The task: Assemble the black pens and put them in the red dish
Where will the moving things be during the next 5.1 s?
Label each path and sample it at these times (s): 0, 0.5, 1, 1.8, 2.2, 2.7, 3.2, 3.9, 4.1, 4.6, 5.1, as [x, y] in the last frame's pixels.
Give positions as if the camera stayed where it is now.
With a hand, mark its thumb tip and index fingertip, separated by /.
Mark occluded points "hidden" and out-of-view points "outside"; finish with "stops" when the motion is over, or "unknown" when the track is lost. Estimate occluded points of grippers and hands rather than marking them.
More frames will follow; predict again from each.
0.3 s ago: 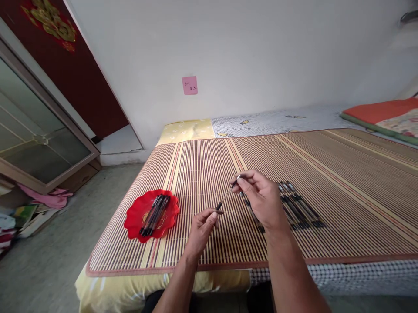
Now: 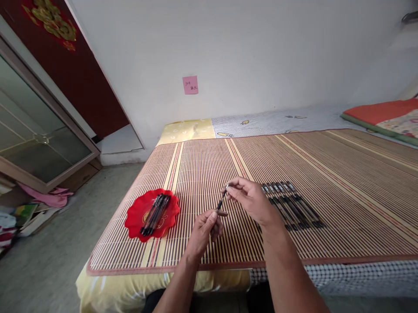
black pen barrel: [216, 215] [214, 215] [216, 216] [217, 216] [217, 216] [217, 216] [218, 217] [219, 217] [217, 214] [203, 208] [205, 209]
left hand: [218, 211]/[227, 216] [215, 210]/[226, 215] [217, 211]/[227, 217] [219, 213]/[225, 218] [220, 214]/[225, 219] [219, 213]/[225, 219] [220, 214]/[226, 219] [223, 214]/[227, 218] [222, 214]/[225, 216] [206, 206]/[205, 209] [208, 207]/[207, 210]
right hand: [226, 189]/[224, 189] [224, 188]/[217, 186] [220, 194]/[218, 196] [220, 191]/[220, 196] [221, 192]/[220, 196] [222, 191]/[218, 196] [221, 195]/[218, 197] [219, 195]/[221, 199] [216, 194]/[219, 200] [239, 192]/[234, 188] [244, 190]/[239, 188]

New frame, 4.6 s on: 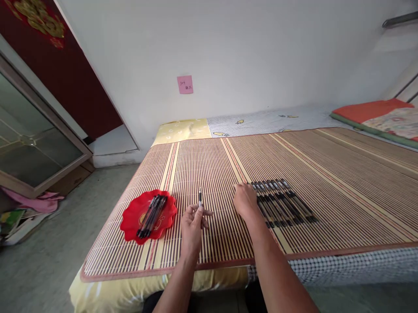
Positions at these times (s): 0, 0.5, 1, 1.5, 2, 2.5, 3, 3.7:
black pen barrel: [201, 208] [203, 208] [207, 209] [208, 210] [209, 210] [211, 213] [211, 215] [142, 205]
black pen cap: hidden [231, 192] [223, 198] [224, 181] [212, 194] [212, 195] [212, 197] [147, 194]
left hand: [203, 205]/[202, 209] [205, 206]/[204, 210] [210, 208]/[209, 209] [212, 210]/[212, 211] [211, 209]/[213, 212] [212, 209]/[217, 212] [214, 212]/[216, 216] [145, 208]/[143, 210]
right hand: [235, 191]/[230, 187] [240, 188]/[236, 187] [224, 201]/[222, 197] [223, 182]/[223, 178] [213, 197]/[211, 192] [214, 192]/[210, 188] [213, 195]/[211, 195] [218, 190]/[217, 191]

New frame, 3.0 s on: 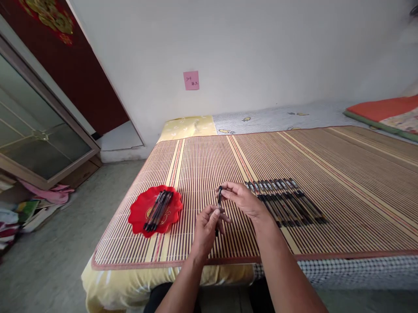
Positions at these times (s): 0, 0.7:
black pen barrel: [218, 211] [150, 199]
black pen cap: [219, 194] [154, 189]
left hand: [221, 209]/[223, 213] [153, 202]/[151, 204]

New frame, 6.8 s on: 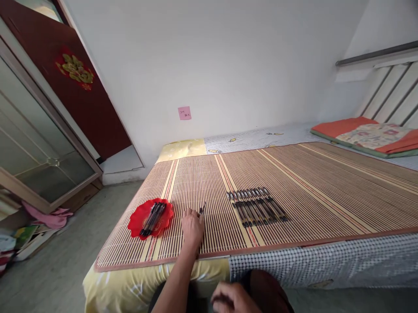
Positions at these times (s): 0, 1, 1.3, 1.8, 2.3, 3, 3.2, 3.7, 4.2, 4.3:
black pen barrel: [200, 216] [205, 223] [200, 215] [192, 199] [191, 201] [195, 201] [199, 203] [200, 204] stops
thin pen refill with tip: [202, 210] [210, 212] [218, 204] [200, 199] [203, 196] [209, 192] [215, 183] stops
left hand: [199, 214]/[200, 217] [213, 229]/[205, 226] [211, 226]/[212, 225] [198, 203]/[198, 208] [199, 206]/[198, 212] [193, 202]/[202, 206] [197, 204]/[204, 208] unknown
right hand: [210, 296]/[210, 301] [214, 197]/[213, 201] [224, 189]/[224, 193] [199, 186]/[200, 192] [208, 183]/[204, 184] [217, 178]/[216, 180] [228, 172]/[226, 174] [228, 172]/[226, 174] [223, 175]/[222, 175] [222, 176]/[220, 175]

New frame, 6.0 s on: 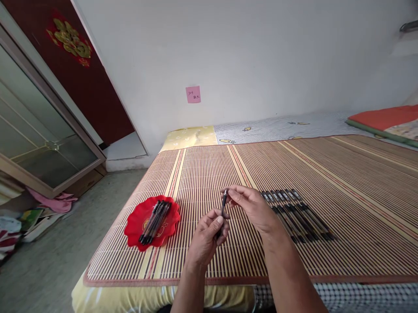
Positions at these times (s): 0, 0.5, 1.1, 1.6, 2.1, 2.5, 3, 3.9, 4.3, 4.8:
black pen barrel: [221, 216] [223, 220] [223, 219] [224, 221] [226, 220] [226, 220] [226, 220] [226, 220] stops
left hand: [224, 216]/[227, 218] [223, 216]/[229, 222] [224, 218]/[229, 222] [223, 218]/[232, 225] [229, 221]/[227, 223] [231, 222]/[228, 224] [231, 222]/[228, 223] [231, 219]/[230, 222] [231, 224]/[237, 233] [229, 223]/[232, 231]
right hand: [227, 190]/[219, 190] [228, 194]/[220, 193] [228, 193]/[223, 195] [228, 195]/[223, 197] [230, 190]/[222, 192] [228, 192]/[225, 193] [231, 190]/[223, 193] [229, 194]/[226, 197] [233, 192]/[229, 193] [233, 190]/[228, 192]

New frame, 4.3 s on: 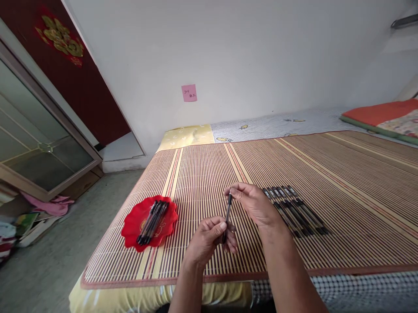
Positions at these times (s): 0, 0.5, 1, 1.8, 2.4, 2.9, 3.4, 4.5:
black pen barrel: [227, 219] [225, 217] [226, 219] [224, 215] [223, 213] [198, 205] [197, 203] [210, 209]
black pen cap: hidden hidden hidden hidden hidden hidden [244, 195] [228, 189]
left hand: [227, 222]/[233, 231] [225, 221]/[229, 229] [226, 221]/[232, 230] [227, 218]/[224, 226] [226, 215]/[222, 218] [201, 210]/[197, 212] [200, 209]/[197, 211] [212, 214]/[209, 214]
right hand: [228, 190]/[225, 192] [228, 188]/[224, 190] [226, 190]/[223, 197] [223, 195]/[220, 196] [222, 192]/[220, 194] [234, 183]/[230, 184] [247, 197]/[242, 195] [223, 194]/[226, 196]

